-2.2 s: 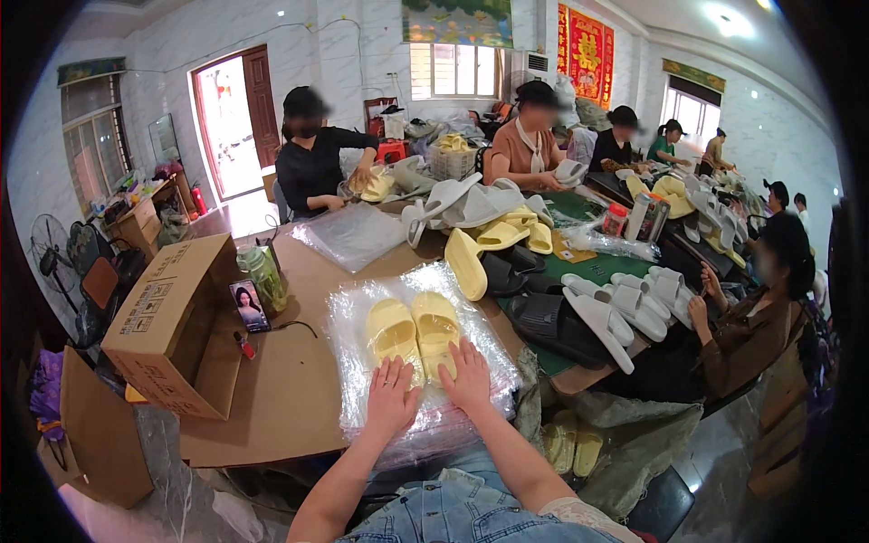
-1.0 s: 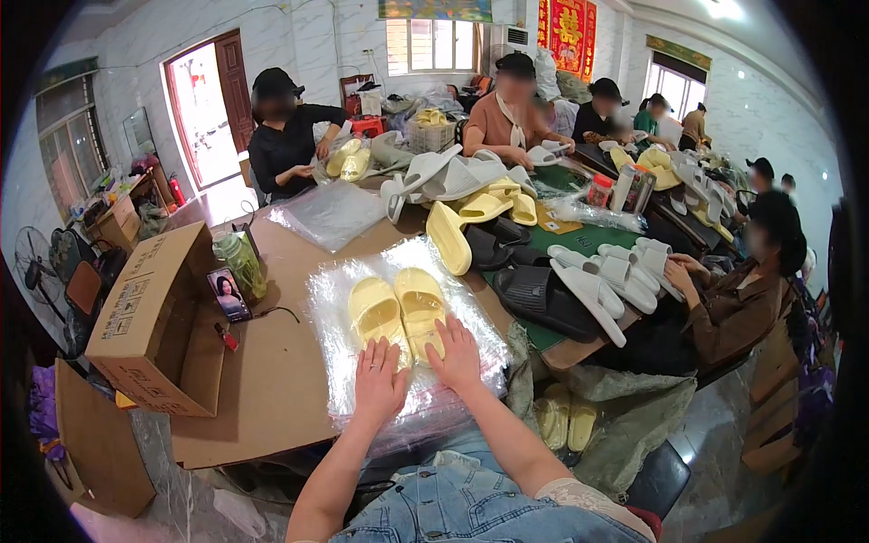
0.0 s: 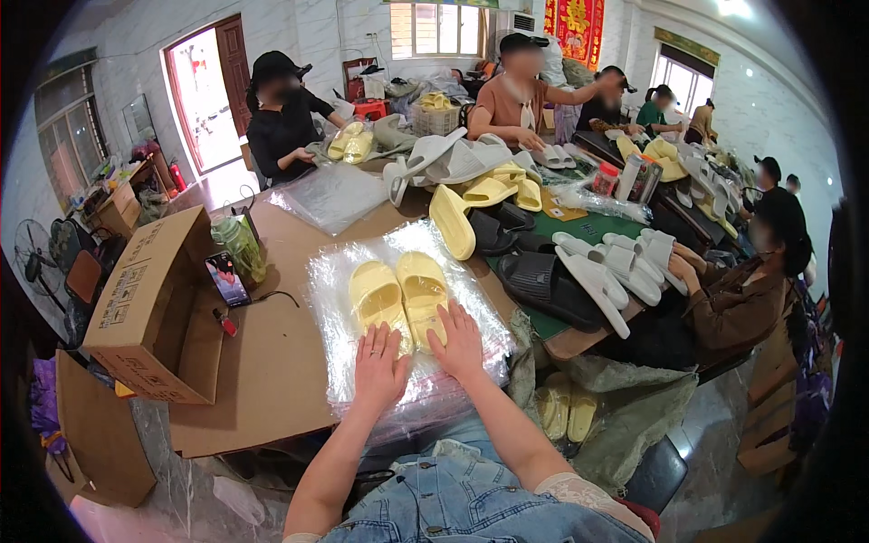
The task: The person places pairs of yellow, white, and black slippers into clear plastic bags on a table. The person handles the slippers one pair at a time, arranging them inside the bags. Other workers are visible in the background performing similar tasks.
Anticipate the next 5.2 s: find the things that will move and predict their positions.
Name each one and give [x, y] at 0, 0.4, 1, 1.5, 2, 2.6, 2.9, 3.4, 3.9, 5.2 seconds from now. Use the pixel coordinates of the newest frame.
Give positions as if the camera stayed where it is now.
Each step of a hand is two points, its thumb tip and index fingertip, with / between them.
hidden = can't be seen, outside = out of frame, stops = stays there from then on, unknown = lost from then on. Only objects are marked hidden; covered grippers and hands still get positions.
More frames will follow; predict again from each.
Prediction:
pair of yellow slippers in a clear bag: [401, 300] [401, 300] [401, 300] [401, 300] [401, 300] [396, 303] [397, 302] [483, 381] [588, 417] [588, 417]
pair of white slippers: [592, 278] [592, 278] [592, 278] [592, 278] [592, 278] [592, 278] [592, 278] [592, 278] [592, 278] [523, 242]
left hand: [406, 358]/[396, 333] [405, 357]/[396, 332] [405, 358]/[396, 333] [407, 358]/[396, 333] [408, 357]/[397, 332] [375, 345]/[363, 322] [374, 343]/[356, 321] [375, 344]/[356, 325] stops

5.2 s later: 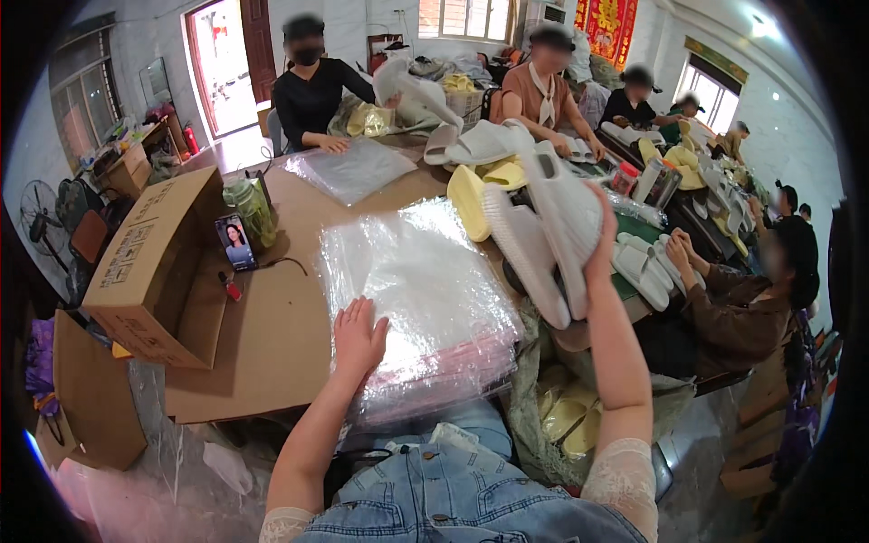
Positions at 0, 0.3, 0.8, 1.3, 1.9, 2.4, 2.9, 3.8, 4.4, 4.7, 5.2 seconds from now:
pair of white slippers: [547, 231] [427, 267] [428, 314] [436, 315] [543, 339] [479, 380] [451, 359] [449, 351] [425, 287] [421, 292] [415, 290]
left hand: [384, 323]/[368, 302] [384, 322]/[368, 301] [392, 334]/[377, 307] [393, 334]/[376, 304] [410, 342]/[408, 318] [405, 309]/[410, 297] [434, 331]/[443, 306] [442, 338]/[456, 313] [440, 360]/[459, 333] [414, 364]/[417, 324] [373, 406]/[376, 361]
right hand: [577, 206]/[581, 184] [454, 253]/[450, 237] [437, 312]/[445, 296] [448, 309]/[457, 308] [550, 326]/[543, 327] [498, 375]/[504, 373] [448, 350]/[461, 348] [446, 342]/[455, 339] [419, 280]/[433, 284] [415, 286]/[426, 272] [534, 347]/[529, 328]

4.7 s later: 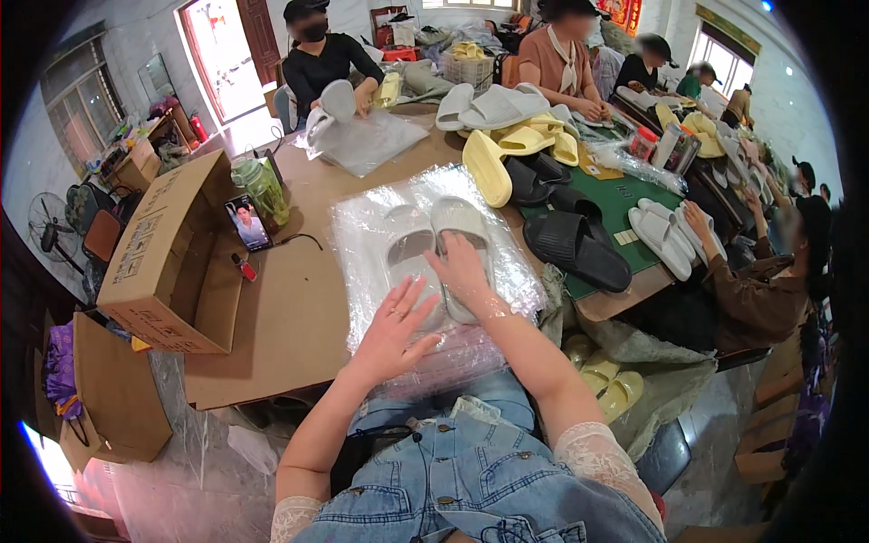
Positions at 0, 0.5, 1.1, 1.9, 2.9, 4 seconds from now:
left hand: [433, 336]/[435, 294] [393, 380]/[394, 334] [387, 346]/[383, 342] [449, 320]/[457, 292] [434, 306]/[431, 282] [435, 307]/[427, 283]
right hand: [432, 255]/[443, 240] [556, 315]/[551, 295] [522, 303]/[520, 303] [499, 273]/[507, 277] [457, 290]/[472, 266] [459, 292]/[472, 266]

